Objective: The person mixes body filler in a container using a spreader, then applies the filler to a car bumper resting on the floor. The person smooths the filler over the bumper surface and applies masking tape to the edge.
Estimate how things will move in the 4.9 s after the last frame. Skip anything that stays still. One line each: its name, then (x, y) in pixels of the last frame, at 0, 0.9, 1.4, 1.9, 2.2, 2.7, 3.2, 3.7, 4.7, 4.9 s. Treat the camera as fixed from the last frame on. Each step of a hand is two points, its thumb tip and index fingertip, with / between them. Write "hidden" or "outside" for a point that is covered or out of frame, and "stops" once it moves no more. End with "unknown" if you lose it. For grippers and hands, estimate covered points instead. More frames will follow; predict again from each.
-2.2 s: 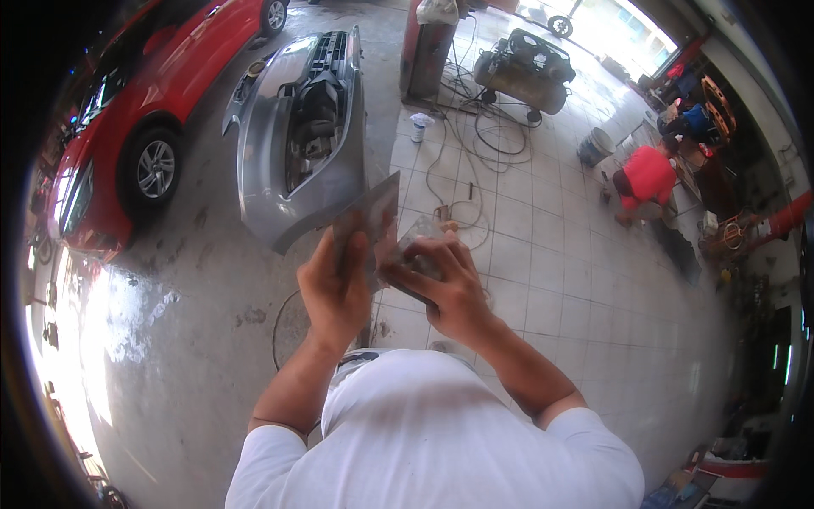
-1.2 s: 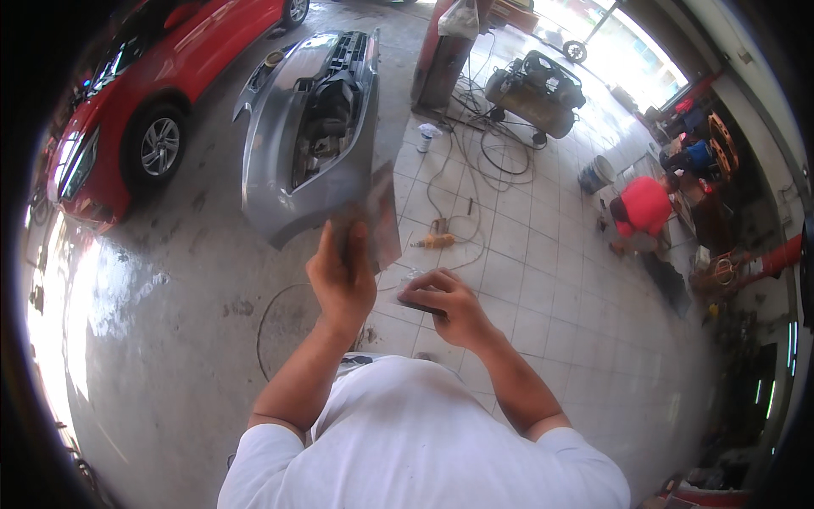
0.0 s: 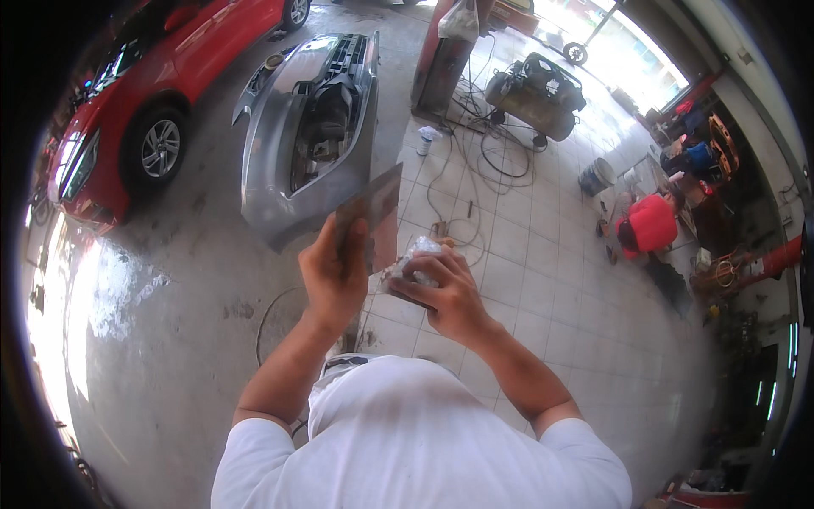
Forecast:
large metal mixing plate: (373, 224) (364, 262) (365, 267) (382, 246) (369, 242) (364, 231) (394, 232) (376, 263) (368, 261) (362, 232)
small metal spreader with dark grip: (412, 272) (412, 269) (418, 307) (409, 297) (426, 287) (415, 292) (423, 261) (424, 265) (436, 255) (408, 294)
left hand: (364, 226)/(362, 206) (336, 242)/(349, 234) (338, 255)/(346, 244) (371, 251)/(370, 233) (345, 226)/(354, 217) (354, 226)/(354, 211) (370, 239)/(368, 218) (345, 245)/(354, 235) (355, 258)/(354, 246) (347, 237)/(347, 221)
right hand: (423, 296)/(390, 283) (422, 286)/(399, 252) (423, 319)/(410, 287) (417, 313)/(387, 299) (416, 306)/(412, 280) (429, 308)/(394, 296) (433, 280)/(404, 260) (429, 283)/(407, 259) (443, 279)/(415, 262) (421, 307)/(388, 295)

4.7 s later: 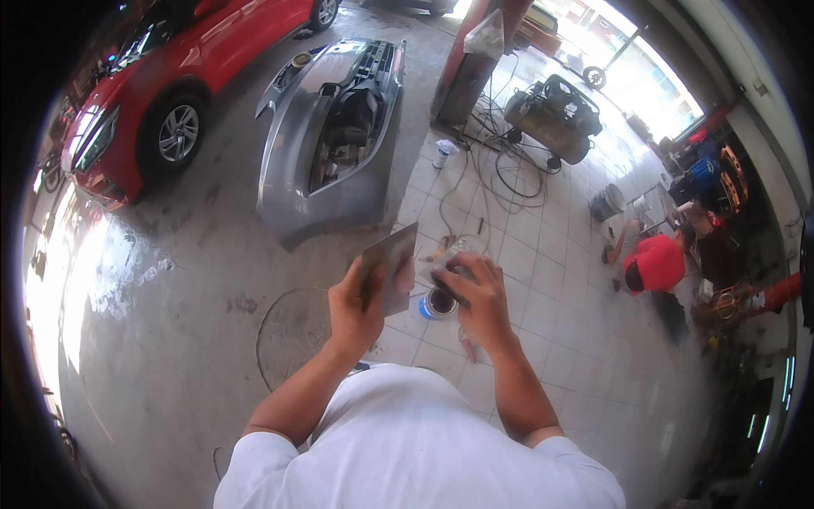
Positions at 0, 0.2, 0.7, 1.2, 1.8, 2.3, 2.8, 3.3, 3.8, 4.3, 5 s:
large metal mixing plate: (390, 270) (389, 241) (423, 247) (396, 267) (381, 231) (406, 249) (394, 232) (381, 248) (383, 262) (419, 252) (412, 256)
small metal spreader with dark grip: (455, 270) (425, 305) (445, 275) (445, 279) (424, 308) (433, 292) (434, 285) (437, 286) (435, 299) (434, 295) (471, 277)
left hand: (378, 266)/(378, 253) (374, 244)/(375, 228) (412, 261)/(415, 240) (370, 249)/(383, 242) (367, 236)/(365, 219) (385, 251)/(385, 239) (382, 233)/(385, 214) (348, 225)/(356, 216) (353, 256)/(364, 246) (408, 264)/(410, 250) (398, 252)/(399, 238)
right hand: (460, 294)/(435, 275) (435, 320)/(405, 305) (454, 294)/(428, 268) (449, 299)/(434, 268) (437, 324)/(406, 310) (442, 311)/(416, 288) (446, 306)/(420, 285) (423, 296)/(428, 271) (429, 313)/(428, 285) (436, 311)/(416, 292) (471, 300)/(451, 278)

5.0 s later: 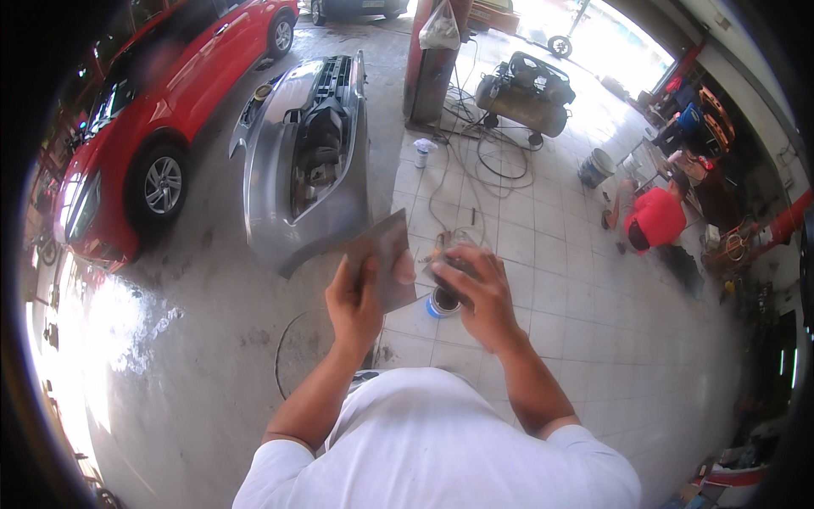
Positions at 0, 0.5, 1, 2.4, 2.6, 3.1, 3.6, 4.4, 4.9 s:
large metal mixing plate: (384, 263) (383, 247) (358, 220) (390, 246) (387, 253) (390, 248) (385, 268) (378, 241) (390, 247)
small metal spreader with dark grip: (450, 272) (422, 296) (419, 297) (424, 294) (438, 290) (424, 279) (448, 269) (447, 320) (434, 301)
left hand: (370, 262)/(370, 248) (366, 249)/(368, 235) (341, 227)/(339, 208) (372, 255)/(373, 243) (375, 254)/(374, 238) (380, 265)/(382, 243) (358, 252)/(369, 241) (356, 239)/(362, 227) (376, 244)/(375, 226)
right hand: (456, 294)/(428, 277) (427, 319)/(398, 307) (425, 322)/(396, 310) (436, 313)/(406, 298) (446, 308)/(411, 292) (431, 302)/(398, 287) (457, 291)/(428, 275) (433, 332)/(431, 323) (446, 319)/(413, 306)

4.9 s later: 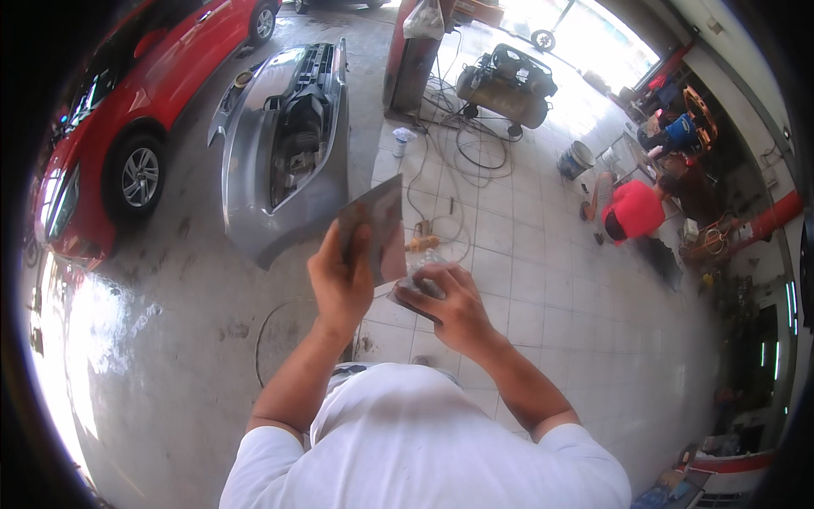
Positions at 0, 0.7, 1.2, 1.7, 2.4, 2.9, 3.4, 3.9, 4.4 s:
large metal mixing plate: (375, 233) (372, 228) (377, 258) (392, 268) (336, 258) (356, 200) (405, 172) (414, 110) (392, 80)
small metal spreader with dark grip: (418, 288) (407, 275) (438, 258) (450, 270) (404, 260) (376, 247) (439, 180) (429, 163) (433, 102)
left hand: (362, 230)/(359, 212) (358, 236)/(355, 213) (344, 252)/(354, 239) (381, 272)/(379, 255) (313, 238)/(325, 231) (340, 207)/(346, 190) (390, 153)/(394, 159) (407, 109)/(405, 104) (386, 80)/(388, 77)
right hand: (432, 306)/(398, 293) (421, 294)/(388, 283) (444, 284)/(431, 246) (465, 288)/(437, 264) (424, 275)/(395, 258) (380, 267)/(355, 236) (448, 203)/(433, 169) (436, 180)/(417, 155) (437, 118)/(418, 98)

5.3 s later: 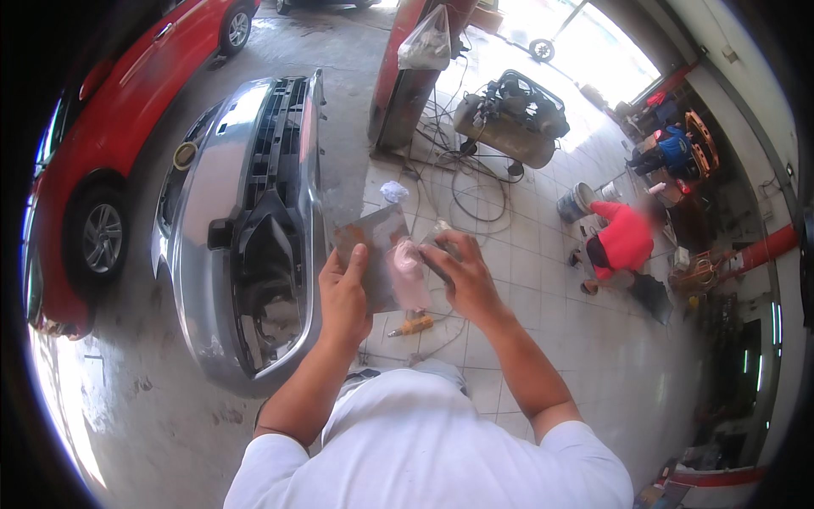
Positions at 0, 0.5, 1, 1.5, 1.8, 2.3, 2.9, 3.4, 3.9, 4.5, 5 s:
large metal mixing plate: (380, 260) (450, 229) (433, 222) (389, 112) (375, 117) (344, 93) (333, 86) (336, 82) (345, 83) (351, 100) (328, 94)
small metal spreader with dark grip: (436, 255) (469, 273) (476, 224) (414, 161) (409, 120) (381, 118) (395, 79) (387, 85) (372, 100) (376, 100) (379, 102)
left hand: (360, 244)/(366, 234) (436, 233)/(432, 213) (424, 220)/(416, 215) (382, 117)/(378, 108) (355, 108)/(360, 110) (340, 98)/(331, 91) (322, 87)/(313, 88) (328, 80)/(318, 83) (337, 81)/(330, 83) (345, 95)/(339, 99) (324, 94)/(315, 97)
right hand: (444, 283)/(422, 253) (468, 295)/(453, 283) (478, 242)/(462, 229) (431, 180)/(404, 161) (413, 144)/(396, 115) (393, 134)/(370, 120) (401, 81)/(384, 65) (389, 84)/(383, 86) (371, 99)/(369, 97) (389, 112)/(377, 103) (392, 118)/(383, 99)

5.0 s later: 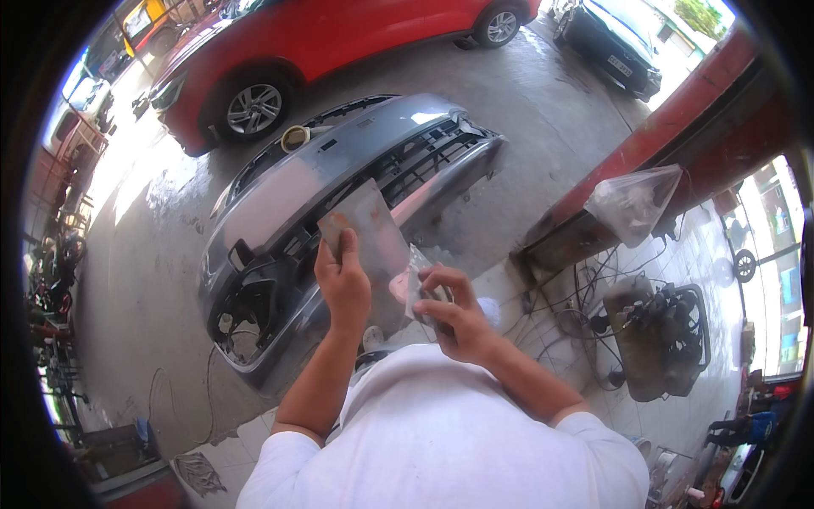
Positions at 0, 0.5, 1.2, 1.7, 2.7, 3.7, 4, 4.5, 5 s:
large metal mixing plate: (366, 233) (351, 250) (303, 265) (325, 263) stops
small metal spreader with dark grip: (424, 289) (389, 276) (385, 252) (400, 235) (439, 209) (427, 213) (410, 232) (404, 227) (418, 219)
left hand: (352, 234)/(353, 224) (338, 255)/(336, 244) (281, 257)/(286, 254) (304, 254)/(308, 253) (306, 257)/(312, 253) stops
right hand: (433, 315)/(410, 302) (403, 302)/(374, 294) (383, 276)/(377, 259) (396, 260)/(391, 242) (430, 231)/(429, 210) (427, 224)/(425, 215) (409, 247)/(404, 234) (403, 244)/(398, 229) (419, 229)/(416, 219)

